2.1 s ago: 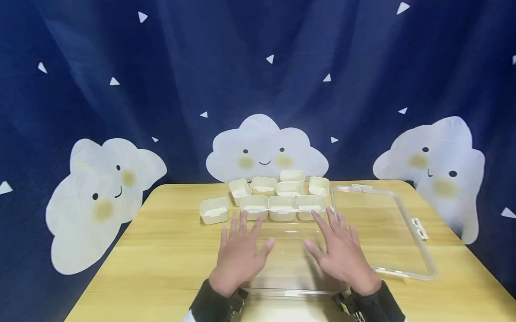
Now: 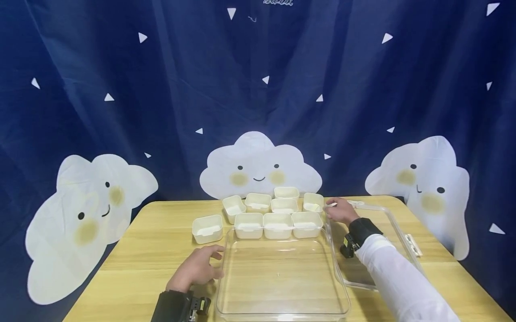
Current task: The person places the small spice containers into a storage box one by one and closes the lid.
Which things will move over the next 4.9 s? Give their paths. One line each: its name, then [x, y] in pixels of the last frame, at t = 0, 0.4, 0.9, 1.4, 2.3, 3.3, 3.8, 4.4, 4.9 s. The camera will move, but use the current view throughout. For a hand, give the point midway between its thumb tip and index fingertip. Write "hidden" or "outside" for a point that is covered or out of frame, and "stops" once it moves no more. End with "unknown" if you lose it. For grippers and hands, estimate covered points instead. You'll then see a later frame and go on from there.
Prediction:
small cream spice container: [314, 202] [314, 202] [314, 202] [313, 202] [315, 202] [318, 200] [322, 200] stops
right hand: [325, 208] [325, 208] [323, 209] [323, 211] [324, 214] [329, 208] [332, 206] [336, 203] [337, 201]

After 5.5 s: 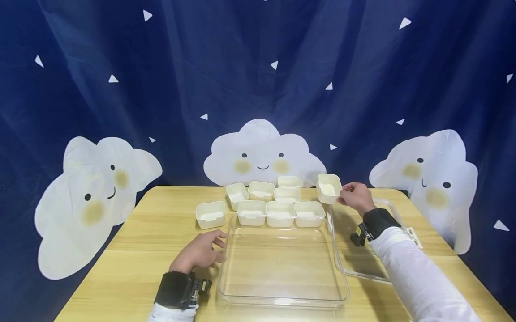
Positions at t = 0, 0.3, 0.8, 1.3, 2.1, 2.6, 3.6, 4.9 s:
small cream spice container: [329, 189] [329, 189] [329, 189] [327, 189] [323, 198] [318, 205] [312, 228] [317, 264]
right hand: [342, 192] [342, 192] [343, 191] [342, 191] [338, 198] [333, 204] [325, 221] [325, 251]

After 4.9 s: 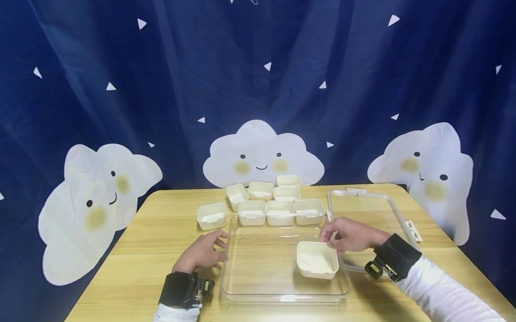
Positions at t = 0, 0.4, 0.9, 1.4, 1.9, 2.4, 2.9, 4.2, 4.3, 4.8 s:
small cream spice container: [317, 260] [319, 268] [320, 275] [322, 277] stops
right hand: [325, 247] [326, 255] [327, 260] [328, 262] [330, 265] [328, 261] [330, 240] [344, 207] [341, 205] [330, 199]

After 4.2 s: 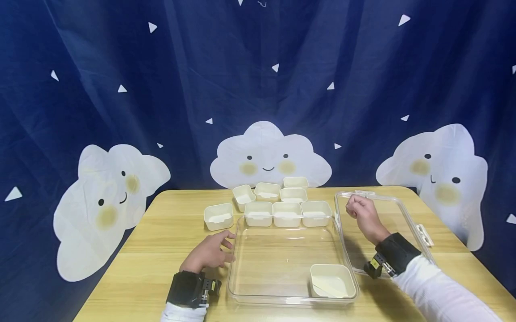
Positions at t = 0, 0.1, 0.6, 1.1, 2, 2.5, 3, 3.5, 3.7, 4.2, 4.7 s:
left hand: [234, 250] [234, 250] [234, 250] [234, 250] [223, 260] [219, 218] [233, 233] [237, 246] stops
right hand: [352, 209] [349, 207] [337, 201] [330, 207] [328, 210] [329, 210] [329, 208] [331, 207] [333, 206] [336, 206] [337, 204]

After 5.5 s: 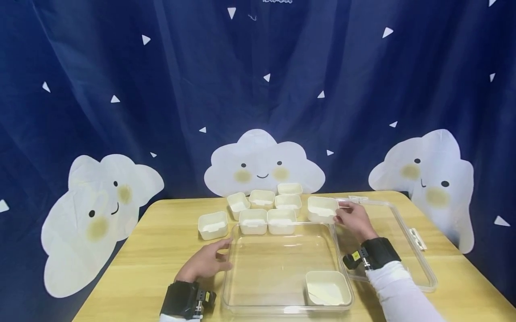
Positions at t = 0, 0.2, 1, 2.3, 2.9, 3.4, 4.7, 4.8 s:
small cream spice container: [323, 209] [325, 210] [334, 208] [325, 214] [318, 223] [316, 233] [315, 248] [315, 250]
right hand: [338, 208] [340, 209] [349, 209] [341, 212] [333, 219] [328, 226] [324, 238] [324, 240]

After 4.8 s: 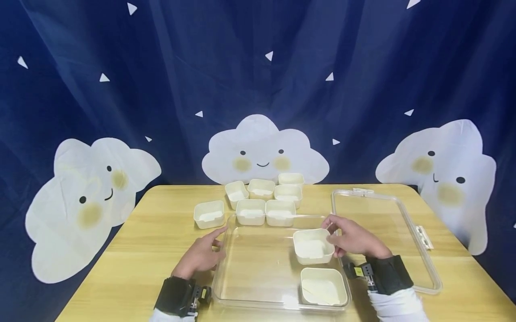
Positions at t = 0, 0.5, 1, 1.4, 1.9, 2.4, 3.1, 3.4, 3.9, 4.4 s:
small cream spice container: [314, 246] [315, 252] [315, 251] [315, 253] stops
right hand: [324, 236] [327, 242] [326, 241] [325, 241] [324, 242] [323, 242] [323, 242] [322, 237] [323, 223] [322, 214]

